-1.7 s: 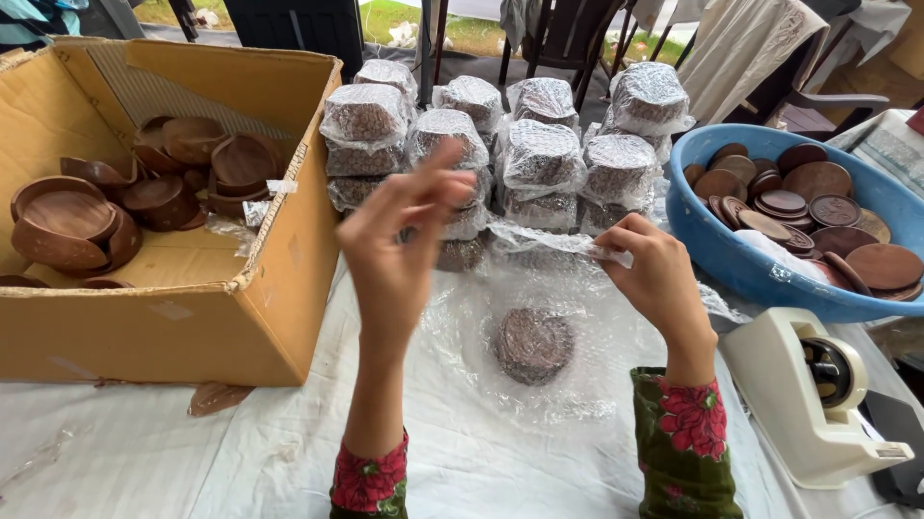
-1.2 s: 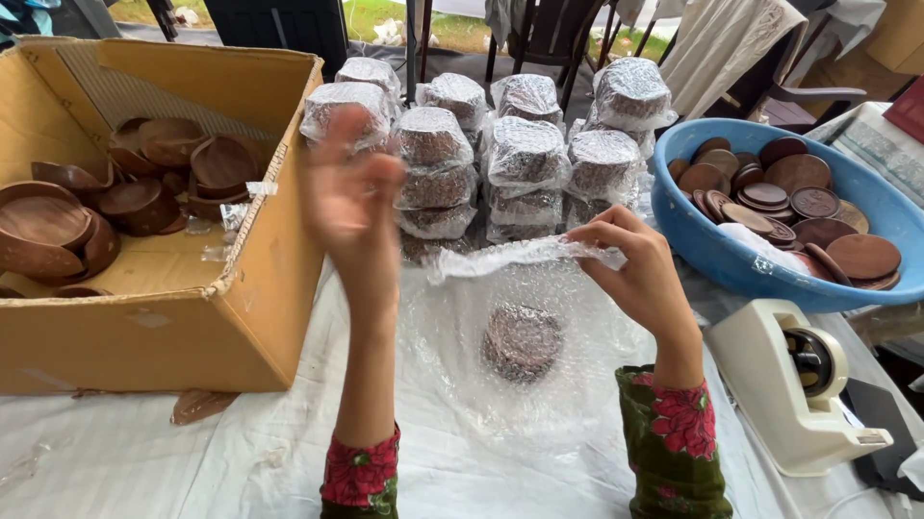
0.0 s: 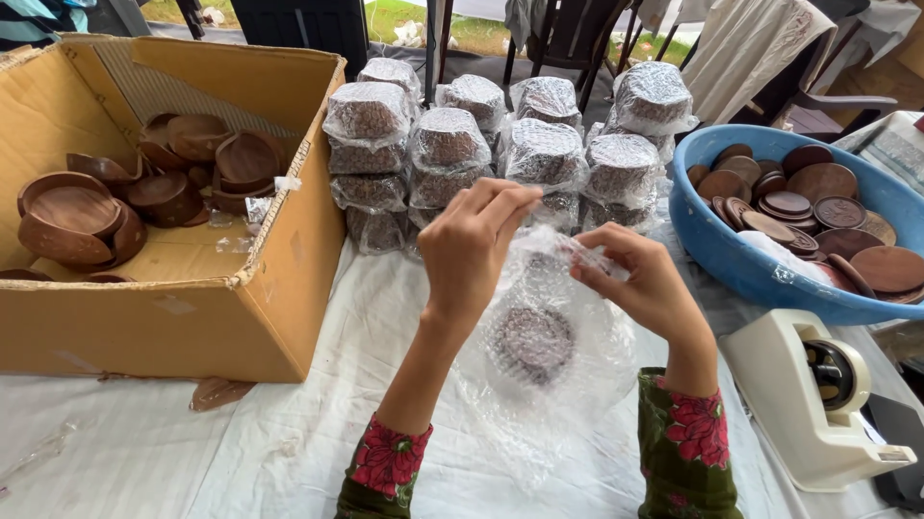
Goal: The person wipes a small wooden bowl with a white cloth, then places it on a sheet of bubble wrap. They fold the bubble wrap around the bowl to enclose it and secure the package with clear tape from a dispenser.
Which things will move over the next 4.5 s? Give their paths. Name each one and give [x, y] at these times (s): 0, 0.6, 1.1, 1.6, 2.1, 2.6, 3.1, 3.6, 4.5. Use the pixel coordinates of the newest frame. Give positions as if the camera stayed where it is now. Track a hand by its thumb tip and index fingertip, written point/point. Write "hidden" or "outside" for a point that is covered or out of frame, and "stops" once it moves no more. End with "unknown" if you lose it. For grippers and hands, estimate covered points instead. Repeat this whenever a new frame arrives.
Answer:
clear bubble wrap sheet: [546, 343] [537, 340] [537, 334] [557, 337] [565, 318] [583, 290] [454, 208] [614, 264] [610, 286]
left hand: [523, 200]/[526, 190] [229, 189]/[220, 173] [265, 155]/[260, 108] [513, 270]/[485, 154] [542, 261]/[549, 232] [615, 309]/[583, 304] [473, 190]/[528, 164] [614, 313]/[612, 229] [545, 287]/[519, 262]
right hand: [576, 269]/[572, 244] [603, 274]/[598, 244] [597, 274]/[594, 245] [614, 254]/[615, 229] [636, 228]/[636, 220] [662, 231]/[650, 234] [581, 363]/[550, 315] [635, 207]/[717, 162] [709, 231]/[672, 185]

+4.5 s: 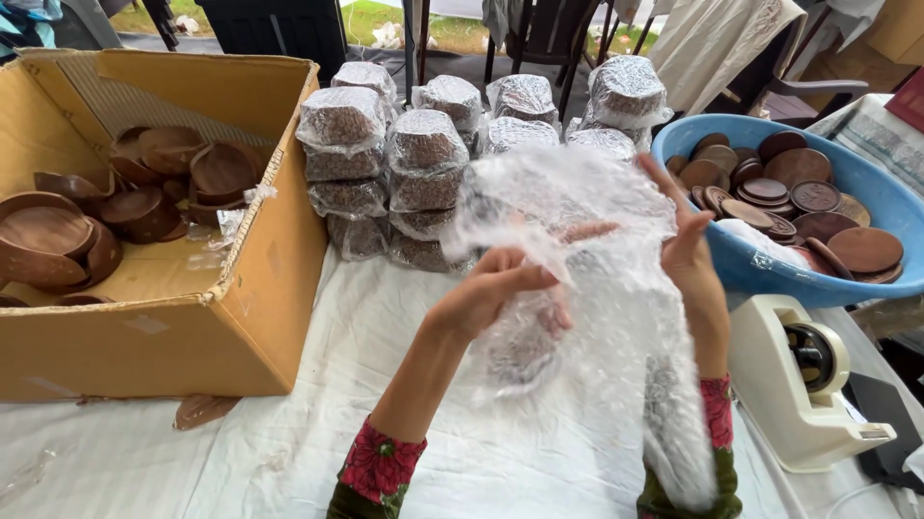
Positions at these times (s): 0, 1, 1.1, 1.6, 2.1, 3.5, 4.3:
clear bubble wrap sheet: [592, 281] [637, 256] [647, 254] [572, 293] [516, 302] [505, 336] [492, 344]
left hand: [529, 285]/[503, 261] [596, 365]/[567, 195] [593, 332]/[586, 209] [436, 187]/[454, 203] [409, 205]/[406, 239] [529, 326]/[513, 264] [522, 318]/[504, 272]
right hand: [684, 223]/[647, 178] [640, 208]/[626, 197] [647, 209]/[641, 194] [705, 225]/[690, 213] [623, 238]/[627, 255] [567, 352]/[557, 342] [548, 368]/[535, 308]

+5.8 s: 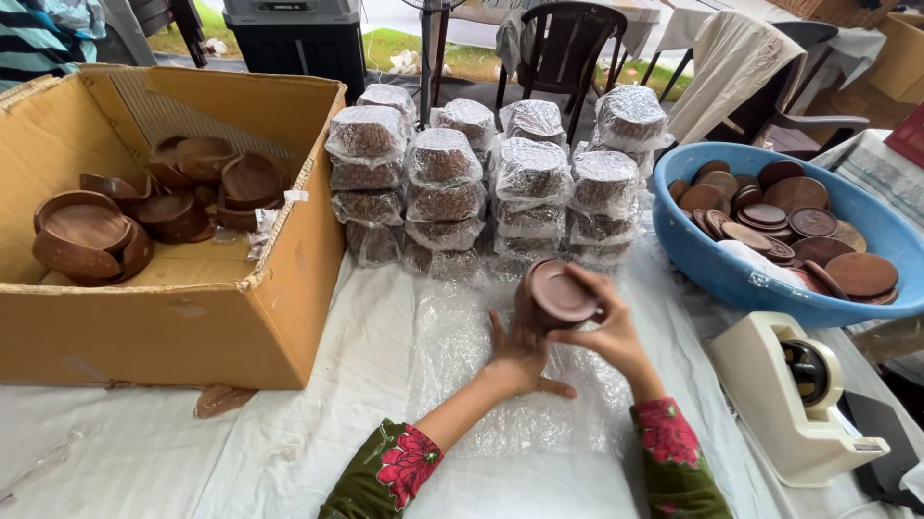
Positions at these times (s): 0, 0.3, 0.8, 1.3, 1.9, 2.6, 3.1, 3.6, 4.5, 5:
round wooden bowl with coasters: [556, 298] [554, 299] [538, 333] [538, 329] [534, 327] stops
left hand: [571, 403]/[547, 309] [543, 351]/[506, 284] [528, 351]/[542, 322] [540, 339]/[519, 307] [522, 323]/[501, 307] [521, 323]/[487, 303] [519, 321]/[491, 308] [520, 327]/[488, 304] [541, 385]/[516, 290] [542, 434]/[568, 372]
right hand: [555, 336]/[575, 264] [547, 336]/[565, 271] [544, 364]/[536, 299] [549, 338]/[545, 300] [545, 317]/[552, 316] [543, 320]/[549, 323] [539, 320]/[548, 313] [537, 327]/[558, 315] [536, 329]/[534, 291] [579, 304]/[567, 285]

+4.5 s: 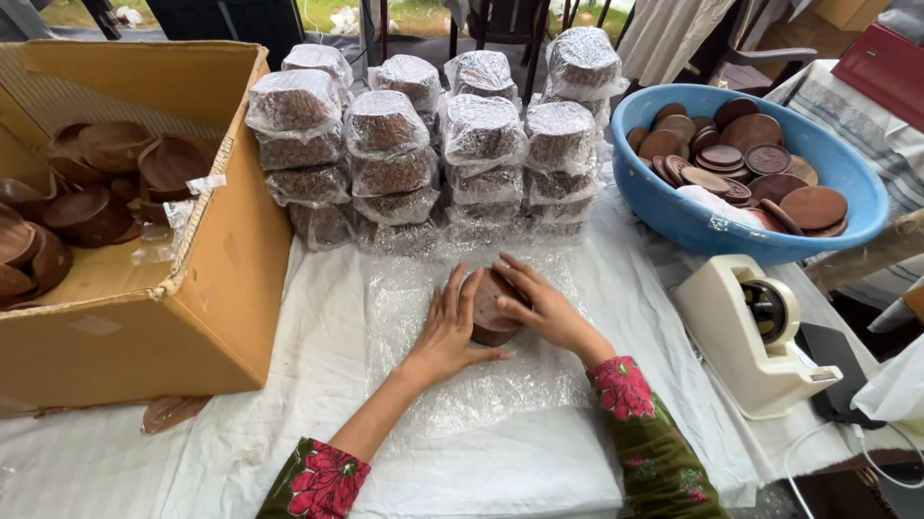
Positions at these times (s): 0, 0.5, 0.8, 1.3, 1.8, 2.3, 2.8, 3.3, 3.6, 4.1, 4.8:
clear bubble wrap sheet: [476, 343] [476, 343] [476, 343] [479, 338] [474, 315] [490, 307] [481, 306] [481, 303] [484, 302] [477, 306] [485, 308]
left hand: [509, 362]/[475, 266] [511, 415]/[533, 349] [513, 389]/[509, 353] [500, 393]/[503, 367] [494, 355]/[496, 342] [459, 319]/[464, 288] [393, 305]/[391, 295] [383, 296]/[377, 278] [381, 295]/[374, 277] [376, 287]/[370, 274] [382, 337]/[387, 283]
right hand: [498, 306]/[494, 265] [541, 276]/[528, 256] [536, 324]/[511, 292] [540, 329]/[512, 305] [540, 363]/[503, 310] [548, 304]/[535, 295] [578, 296]/[571, 286] [594, 263]/[595, 253] [600, 265]/[603, 258] [602, 370]/[561, 307] [597, 321]/[605, 320]

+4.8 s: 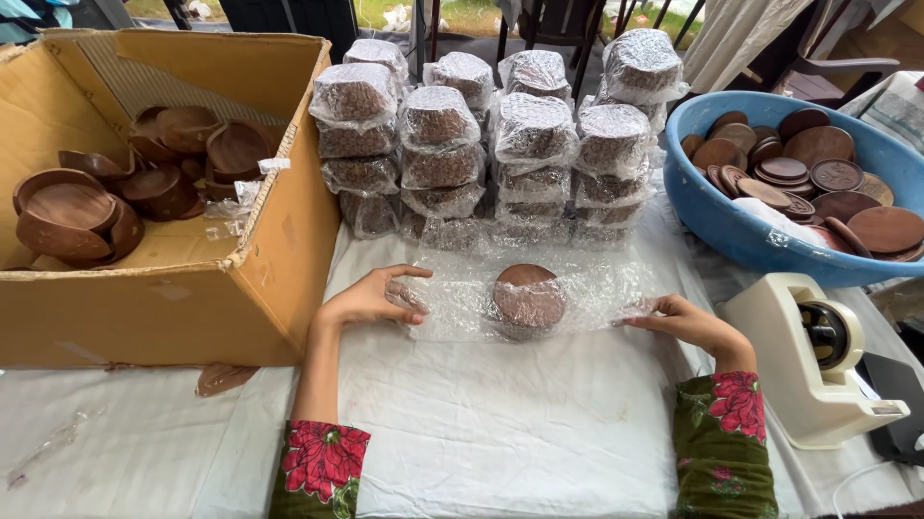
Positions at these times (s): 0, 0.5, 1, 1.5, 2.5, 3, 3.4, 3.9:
left hand: [422, 321]/[429, 270] [416, 311]/[422, 269] [403, 323]/[413, 287] [408, 335]/[414, 292] [559, 309]/[540, 254] [544, 293]/[525, 260] [539, 285]/[526, 259] [540, 252]/[532, 221]
right hand: [635, 324]/[643, 323] [636, 302]/[631, 307] [637, 280]/[628, 288] [628, 284]/[620, 287] [626, 268]/[623, 276] [588, 268]/[594, 265] [542, 304]/[541, 299] [545, 306]/[540, 298]

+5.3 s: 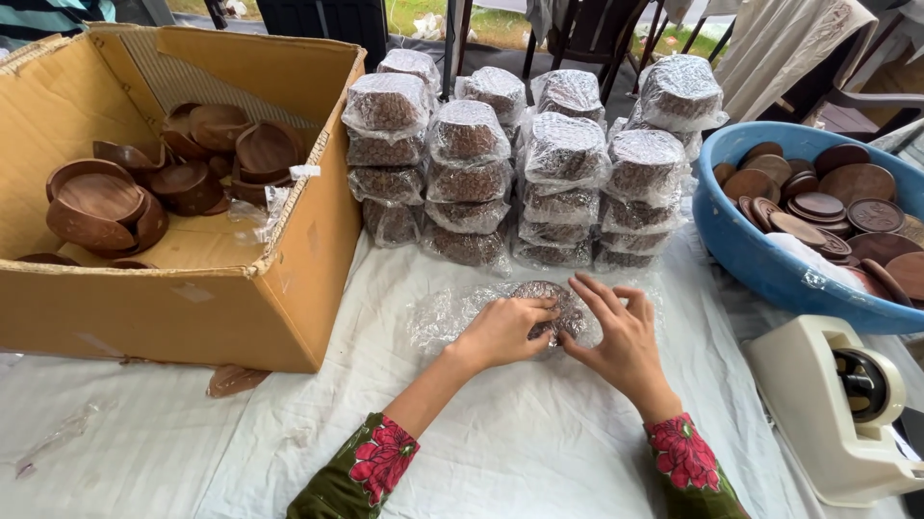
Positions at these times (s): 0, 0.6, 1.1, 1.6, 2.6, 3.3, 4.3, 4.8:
left hand: [548, 335]/[555, 314] [529, 332]/[537, 296] [450, 288]/[470, 281] [408, 297]/[421, 301] [547, 356]/[545, 312] [435, 322]/[440, 280] [436, 315]/[417, 270] [539, 337]/[533, 285]
right hand: [564, 337]/[571, 281] [564, 336]/[570, 323] [563, 336]/[570, 324] [561, 336]/[569, 325] [559, 339]/[554, 311] [560, 336]/[555, 322] [558, 336]/[552, 321] [558, 335]/[551, 311]

